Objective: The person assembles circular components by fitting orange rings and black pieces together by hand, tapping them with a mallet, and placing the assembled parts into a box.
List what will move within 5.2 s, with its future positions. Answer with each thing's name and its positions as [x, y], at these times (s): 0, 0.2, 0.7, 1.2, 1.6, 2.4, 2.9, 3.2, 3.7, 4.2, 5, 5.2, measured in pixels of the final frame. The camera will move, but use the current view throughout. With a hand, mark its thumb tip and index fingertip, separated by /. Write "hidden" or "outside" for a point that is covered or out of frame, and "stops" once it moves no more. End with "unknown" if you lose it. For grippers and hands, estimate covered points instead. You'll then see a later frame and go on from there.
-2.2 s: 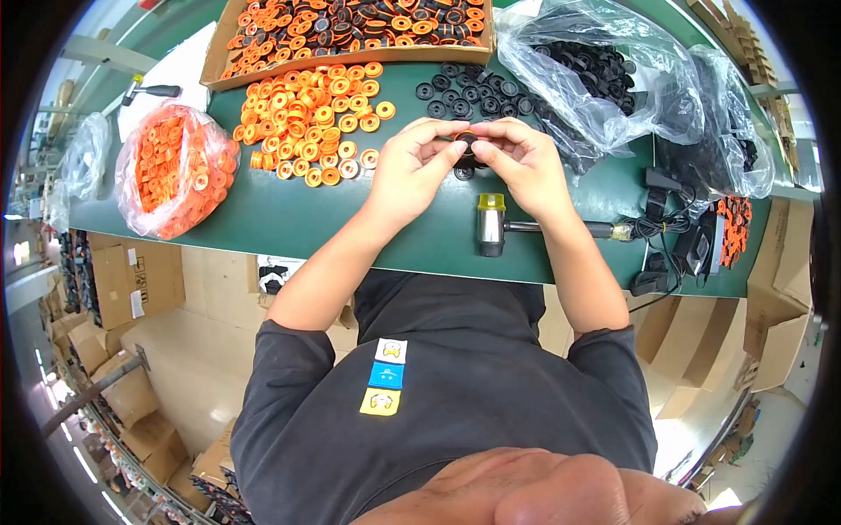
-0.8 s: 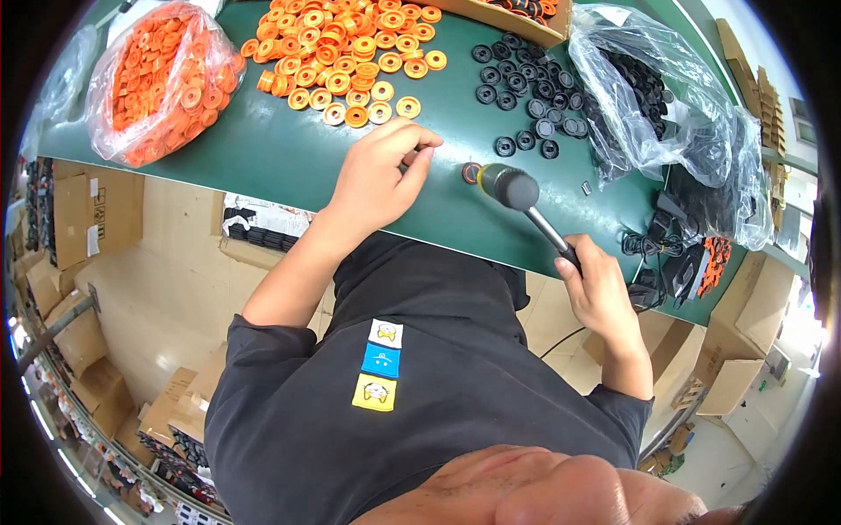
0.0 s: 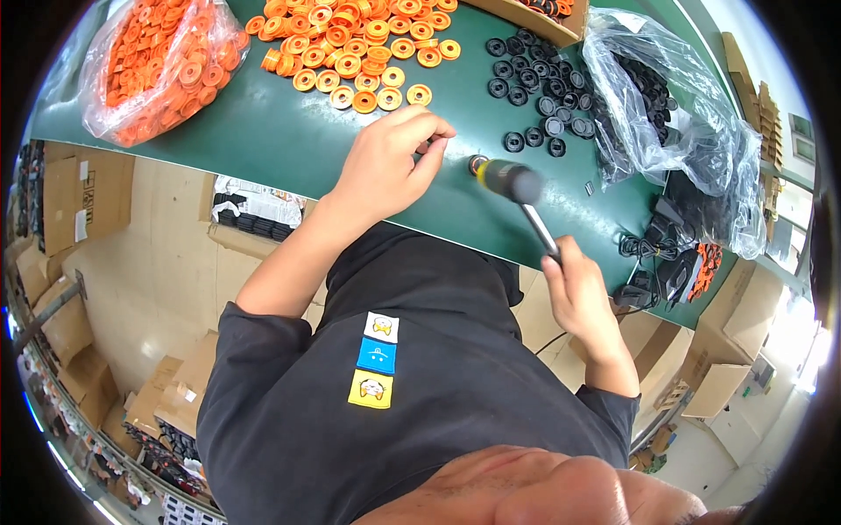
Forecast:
mallet with yellow and black head: [531, 213] [537, 209] [556, 195] [539, 202] stops
orange ring: [419, 96] [419, 96] [419, 96] [419, 96] [448, 103] [502, 121] [506, 124] [506, 126] [504, 129] stops
left hand: [438, 143]/[444, 137] [433, 142]/[442, 133] [472, 178]/[489, 124] [512, 17]/outside [418, 103]/[421, 88] [496, 131]/[503, 112] [498, 135]/[506, 114] [497, 134]/[509, 116] [495, 136]/[505, 119] [490, 135]/[503, 116] [496, 129]/[501, 115] [496, 129]/[499, 111]
right hand: [545, 260]/[552, 255] [546, 257]/[552, 255] [566, 245]/[575, 241] [555, 198]/[566, 173] [479, 152]/[504, 135] [510, 142]/[514, 108] [506, 144]/[519, 110] [505, 143]/[521, 113] [502, 146]/[519, 117] [500, 147]/[518, 119] [496, 145]/[514, 121] [495, 144]/[512, 122]

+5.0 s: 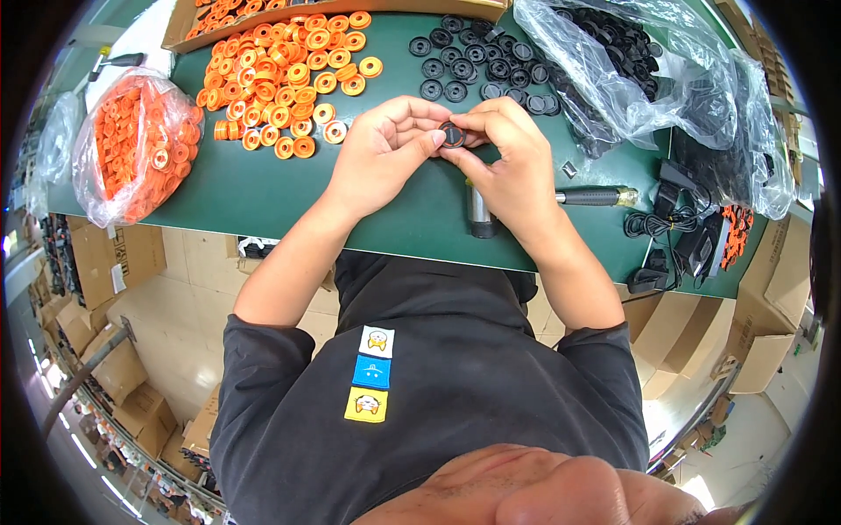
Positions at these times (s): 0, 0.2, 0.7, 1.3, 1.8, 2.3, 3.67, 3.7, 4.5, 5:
mallet with yellow and black head: [502, 199] [502, 199] [502, 199] [502, 199] [532, 207] [501, 184] [509, 198] [507, 202] [498, 218] [498, 218]
orange ring: [448, 135] [448, 137] [451, 127] [441, 168] [433, 174] [433, 174] [432, 161] [433, 161] [425, 183] [450, 156]
black round cap: [452, 134] [451, 136] [450, 131] [440, 167] [430, 174] [430, 174] [433, 161] [433, 161] [426, 178] [452, 149]
left hand: [441, 134]/[448, 116] [442, 133]/[446, 112] [438, 135]/[449, 115] [441, 158]/[448, 151] [418, 113]/[423, 103] [406, 99]/[414, 95] [434, 176]/[438, 108] [435, 177]/[437, 109] [417, 186]/[432, 162] [449, 154]/[456, 132]
right hand: [447, 150]/[456, 121] [446, 149]/[455, 121] [454, 144]/[453, 117] [537, 174]/[529, 149] [569, 239]/[573, 225] [535, 234]/[536, 218] [546, 225]/[552, 213] [547, 225]/[553, 212] [482, 182]/[484, 168] [483, 171]/[483, 162]

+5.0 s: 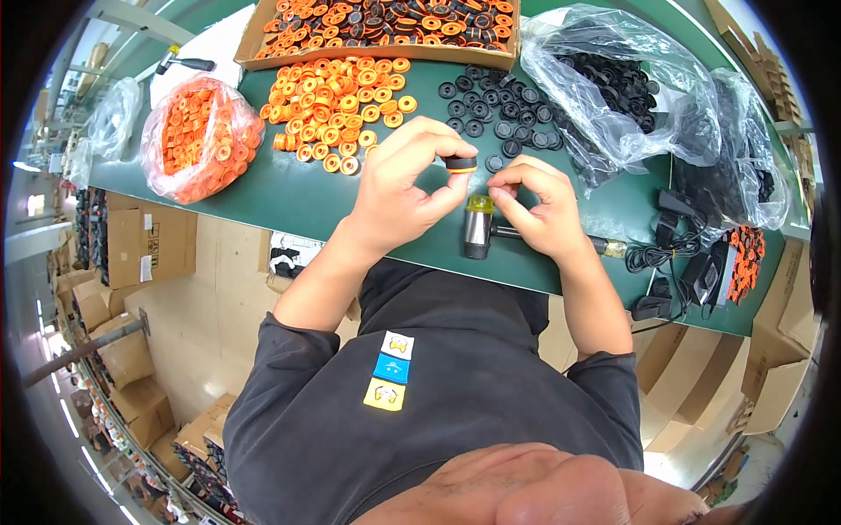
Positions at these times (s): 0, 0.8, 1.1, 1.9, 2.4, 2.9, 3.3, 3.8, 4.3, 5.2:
mallet with yellow and black head: [503, 231] [507, 231] [502, 227] [488, 203] [510, 223] stops
orange ring: [461, 169] [438, 186] [437, 187] [434, 189] [430, 208] hidden hidden hidden hidden hidden
black round cap: [461, 163] [438, 185] [436, 186] [433, 187] [424, 203] hidden hidden hidden hidden hidden
black round cap: hidden hidden hidden hidden hidden hidden [498, 139] [525, 119] [528, 119] [522, 124]
left hand: [463, 172]/[466, 153] [431, 195]/[439, 180] [429, 200]/[436, 178] [429, 197]/[428, 162] [415, 212]/[438, 192] [426, 21]/[413, 2] [409, 102]/[411, 86] [506, 124]/[507, 104] [508, 130]/[512, 108] [502, 136]/[518, 115]
right hand: [493, 193]/[493, 185] [526, 244]/[532, 221] [521, 243]/[535, 235] [504, 225]/[517, 220] [531, 235]/[539, 221] [511, 159]/[515, 139] [499, 152]/[500, 133] [515, 136]/[518, 104] [520, 137]/[526, 106] [514, 139]/[528, 114]

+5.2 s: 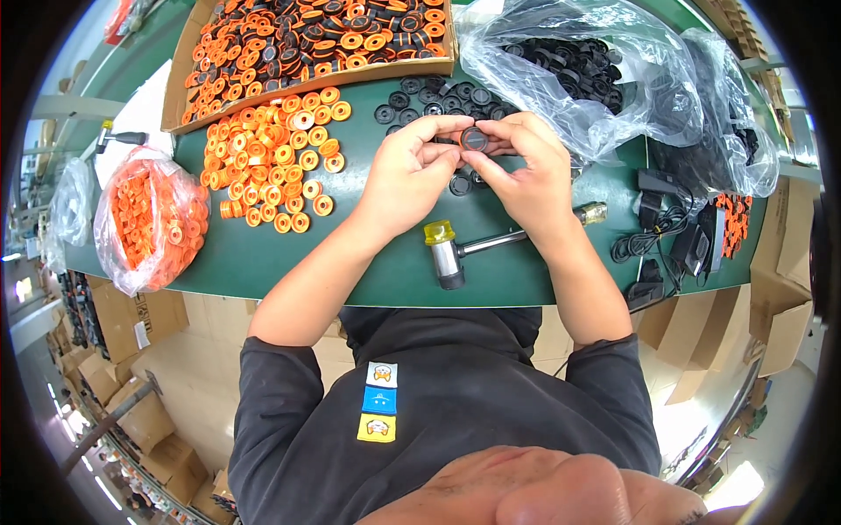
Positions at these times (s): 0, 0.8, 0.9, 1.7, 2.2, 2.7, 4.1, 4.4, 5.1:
mallet with yellow and black head: [477, 245] [477, 245] [477, 245] [477, 245] [486, 251] [471, 220] [497, 227] [485, 219] [486, 242]
orange ring: [467, 139] [468, 132] [471, 133] [416, 192] [407, 217] [407, 217] [407, 217] [407, 217] [405, 204]
black round cap: [474, 138] [468, 140] [471, 141] [416, 191] [407, 215] [407, 215] [407, 215] [407, 215] [406, 202]
left hand: [455, 153]/[469, 124] [457, 148]/[458, 125] [459, 150]/[460, 128] [416, 182]/[421, 173] [393, 158]/[401, 150] [387, 139]/[397, 134] [386, 205]/[401, 181] [397, 222]/[405, 183] [405, 211]/[407, 191]
right hand: [469, 155]/[479, 124] [471, 154]/[467, 127] [473, 155]/[468, 130] [523, 229]/[511, 208] [528, 267]/[533, 255] [504, 254]/[510, 246] [515, 264]/[517, 261] [509, 258]/[514, 256] [517, 248]/[524, 227]

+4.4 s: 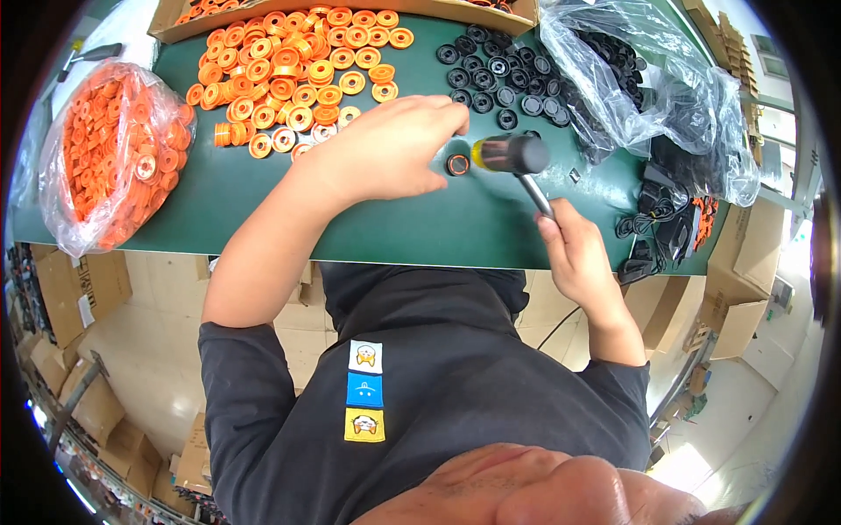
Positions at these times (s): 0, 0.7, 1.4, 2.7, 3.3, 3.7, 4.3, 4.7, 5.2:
mallet with yellow and black head: [528, 181] [520, 204] [527, 207] stops
orange ring: [457, 165] [457, 152] [502, 144] [527, 148] hidden hidden hidden hidden hidden
black round cap: [457, 164] [459, 150] [503, 137] [524, 142] hidden hidden hidden hidden hidden
left hand: [435, 171]/[454, 131] [444, 160]/[453, 140] [495, 155]/[503, 124] [497, 155]/[513, 129] [414, 8]/outside [390, 49]/[384, 43] [480, 130]/[485, 106] [481, 131]/[490, 106] [480, 133]/[492, 104]
right hand: [545, 221]/[547, 221] [545, 214]/[555, 195] [496, 147]/[487, 128] [512, 150]/[494, 124] [506, 144]/[508, 114] [506, 145]/[497, 124] [507, 124]/[510, 107] [501, 138]/[508, 103] [499, 141]/[507, 106]

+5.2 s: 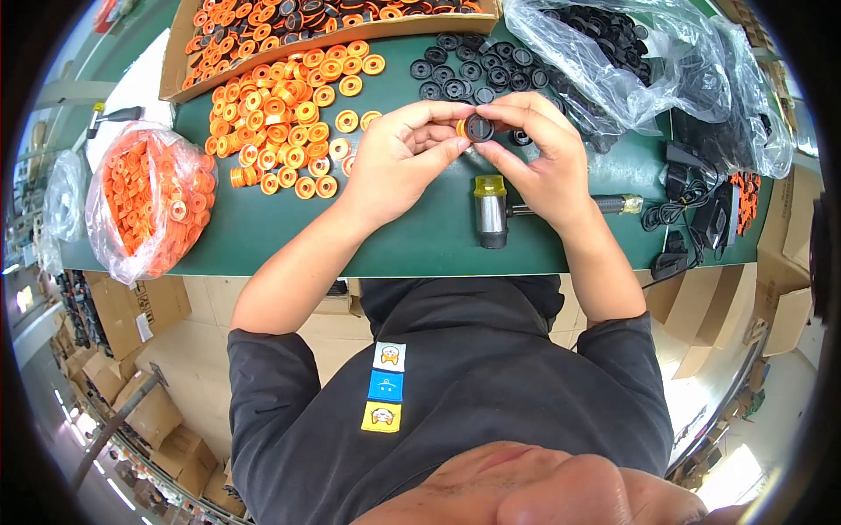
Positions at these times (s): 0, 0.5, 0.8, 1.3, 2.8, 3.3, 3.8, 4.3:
mallet with yellow and black head: [518, 210] [518, 210] [518, 210] [518, 210] [518, 210] [518, 210] [531, 207] [502, 180]
orange ring: [465, 127] [463, 131] [465, 131] [470, 132] [473, 128] [465, 140] [451, 162] [436, 165]
black round cap: [480, 127] [476, 132] [475, 133] [473, 132] [470, 134] [465, 139] [452, 161] [435, 163]
left hand: [463, 142]/[472, 111] [463, 152]/[471, 113] [460, 152]/[466, 114] [458, 152]/[461, 113] [455, 143]/[457, 121] [460, 137]/[463, 126] [451, 144]/[455, 140] [424, 96]/[432, 88]
right hand: [484, 147]/[480, 111] [480, 151]/[474, 115] [476, 150]/[471, 115] [473, 152]/[469, 117] [470, 151]/[466, 124] [486, 147]/[481, 121] [583, 216]/[579, 199] [549, 215]/[552, 209]

